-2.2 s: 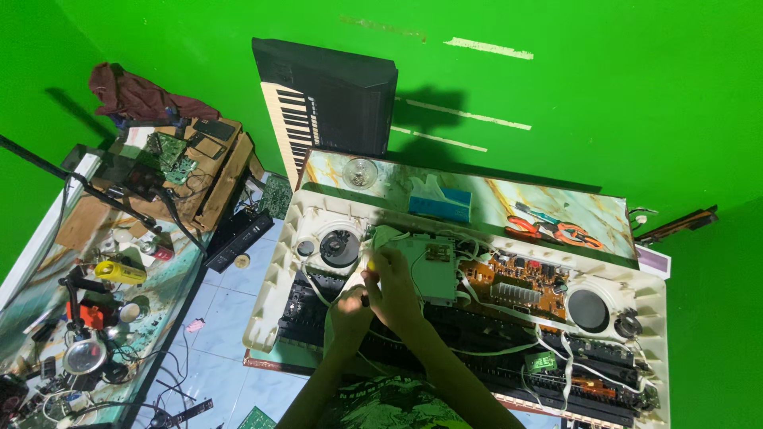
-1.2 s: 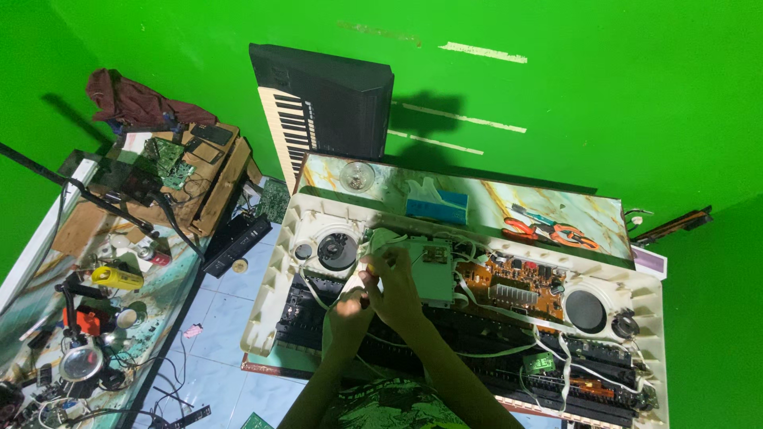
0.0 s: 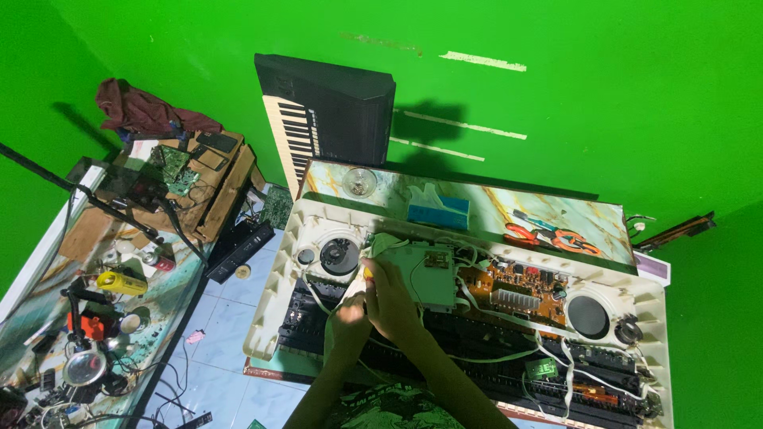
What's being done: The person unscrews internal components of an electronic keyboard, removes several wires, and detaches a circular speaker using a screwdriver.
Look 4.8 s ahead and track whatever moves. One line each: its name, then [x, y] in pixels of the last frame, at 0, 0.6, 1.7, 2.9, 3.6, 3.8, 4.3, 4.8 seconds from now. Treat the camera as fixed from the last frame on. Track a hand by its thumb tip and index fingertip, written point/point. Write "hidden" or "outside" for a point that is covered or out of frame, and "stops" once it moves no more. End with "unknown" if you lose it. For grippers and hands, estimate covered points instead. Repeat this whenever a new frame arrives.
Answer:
red screwdriver with yellow cap: [368, 276] [372, 272] [368, 278] [392, 285] [388, 285] [379, 287] [392, 289] [399, 285]
left hand: [368, 306]/[364, 299] [365, 307]/[363, 298] [363, 306]/[365, 302] [371, 302]/[364, 301] [372, 303]/[367, 307] [375, 304]/[366, 311] [372, 311]/[366, 311] [362, 324]/[357, 322]
right hand: [367, 284]/[364, 260] [369, 279]/[370, 259] [373, 284]/[364, 262] [387, 285]/[393, 273] [383, 288]/[394, 264] [373, 295]/[376, 276] [385, 291]/[393, 275] [390, 288]/[394, 271]

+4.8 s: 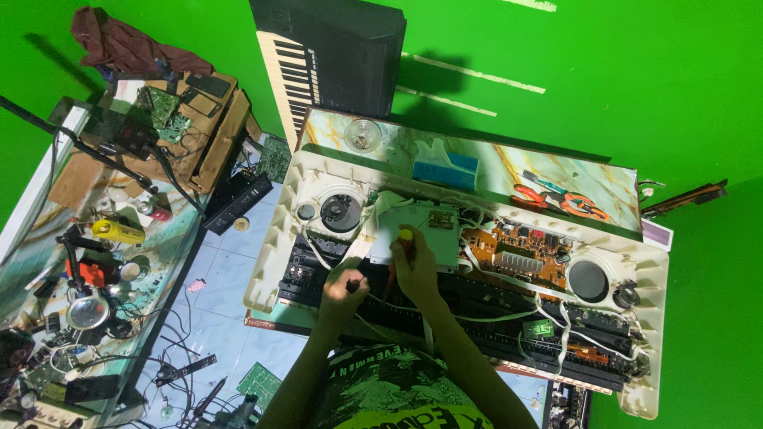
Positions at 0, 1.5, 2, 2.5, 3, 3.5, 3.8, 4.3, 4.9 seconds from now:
red screwdriver with yellow cap: [403, 243] hidden hidden hidden [355, 290] hidden hidden hidden hidden
clear round container of screws: [362, 135] [362, 135] [362, 135] [362, 135] [362, 135] [362, 143] [362, 139] [367, 143] [384, 147]
left hand: [364, 280]/[360, 279] [365, 270]/[361, 265] [376, 246]/[378, 246] [371, 180]/[368, 177] [356, 161]/[351, 146] [356, 171]/[350, 168] [352, 163]/[335, 140] [358, 162]/[351, 157] [363, 157]/[362, 143]
right hand: [395, 246]/[399, 228] [368, 282]/[371, 261] [386, 252]/[386, 243] [385, 180]/[387, 175] [376, 159]/[380, 155] [372, 170]/[377, 169] [372, 161]/[375, 166] [372, 149]/[372, 156] [397, 164]/[400, 162]

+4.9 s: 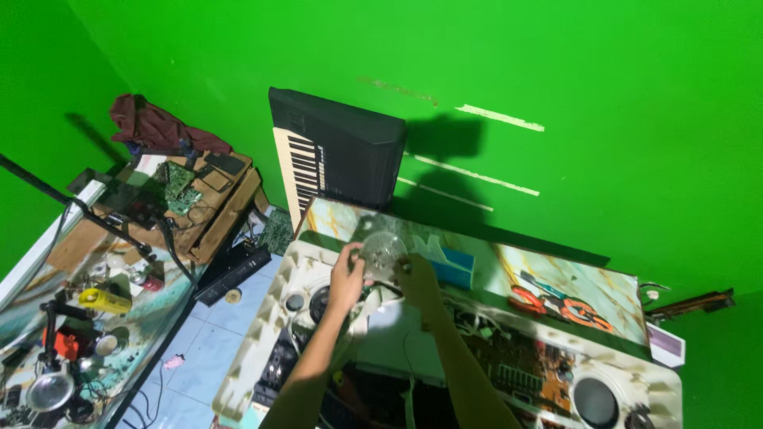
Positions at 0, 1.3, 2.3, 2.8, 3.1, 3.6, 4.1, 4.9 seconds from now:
red screwdriver with yellow cap: hidden hidden hidden hidden hidden hidden [349, 401] [376, 382]
clear round container of screws: [383, 255] [381, 302] [376, 259] [373, 259] [370, 256] [368, 244] stops
left hand: [362, 260]/[363, 246] [352, 301]/[358, 290] [359, 269]/[356, 267] [359, 273]/[354, 271] [361, 257]/[352, 259] [352, 329]/[351, 319] outside/[361, 412] [374, 412]/[362, 401]
right hand: [396, 266]/[399, 263] [400, 304]/[395, 295] [389, 259]/[393, 249] [385, 266]/[389, 254] [386, 268]/[396, 255] [394, 338]/[396, 322] outside [370, 424]/[381, 408]

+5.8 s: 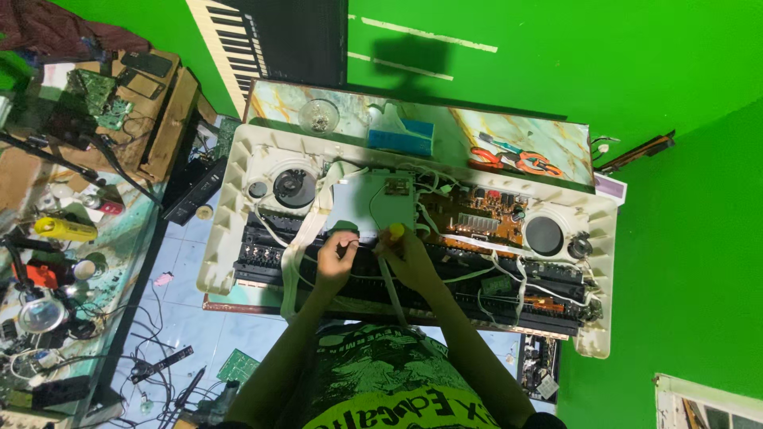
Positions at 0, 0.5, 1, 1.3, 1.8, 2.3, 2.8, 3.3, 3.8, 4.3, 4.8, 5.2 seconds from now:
red screwdriver with yellow cap: [392, 235] [391, 231] [384, 217] [389, 216] [384, 217] [375, 213] [382, 219] [381, 221] [380, 221] [377, 229] [381, 223] [384, 221]
right hand: [382, 247]/[385, 238] [380, 239]/[383, 230] [375, 222]/[381, 211] [377, 221]/[386, 210] [374, 225]/[383, 212] [366, 221]/[374, 203] [369, 227]/[379, 210] [370, 228]/[379, 211] [369, 228]/[378, 212] [365, 238]/[373, 225] [368, 231]/[378, 214] [371, 227]/[381, 210]

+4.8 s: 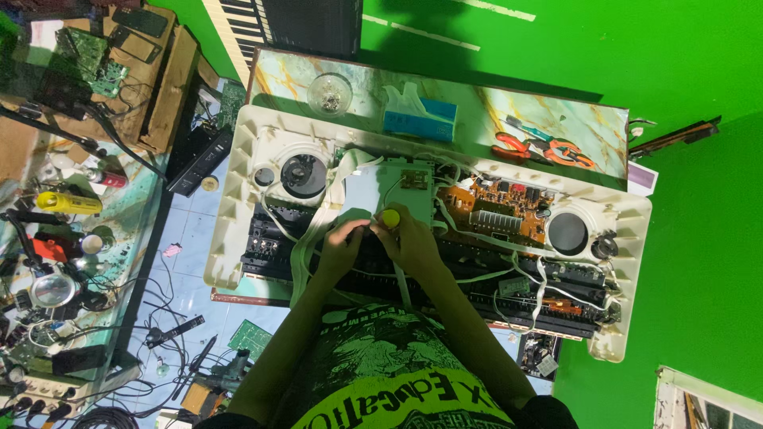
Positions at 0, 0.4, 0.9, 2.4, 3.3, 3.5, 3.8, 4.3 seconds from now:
red screwdriver with yellow cap: [387, 220] [391, 219] [383, 212] [361, 219] [372, 215] [375, 211] [379, 218] [367, 216]
left hand: [362, 229]/[367, 221] [363, 230]/[367, 221] [370, 234]/[374, 223] [364, 231]/[369, 221] [368, 227]/[371, 225] [369, 227]/[374, 215] [358, 214]/[369, 205] [353, 205]/[361, 202]
right hand: [374, 229]/[385, 210] [376, 225]/[389, 206] [372, 220]/[380, 206] [347, 222]/[361, 213] [355, 213]/[382, 203] [363, 208]/[384, 204] [373, 215]/[391, 204] [363, 222]/[372, 205]

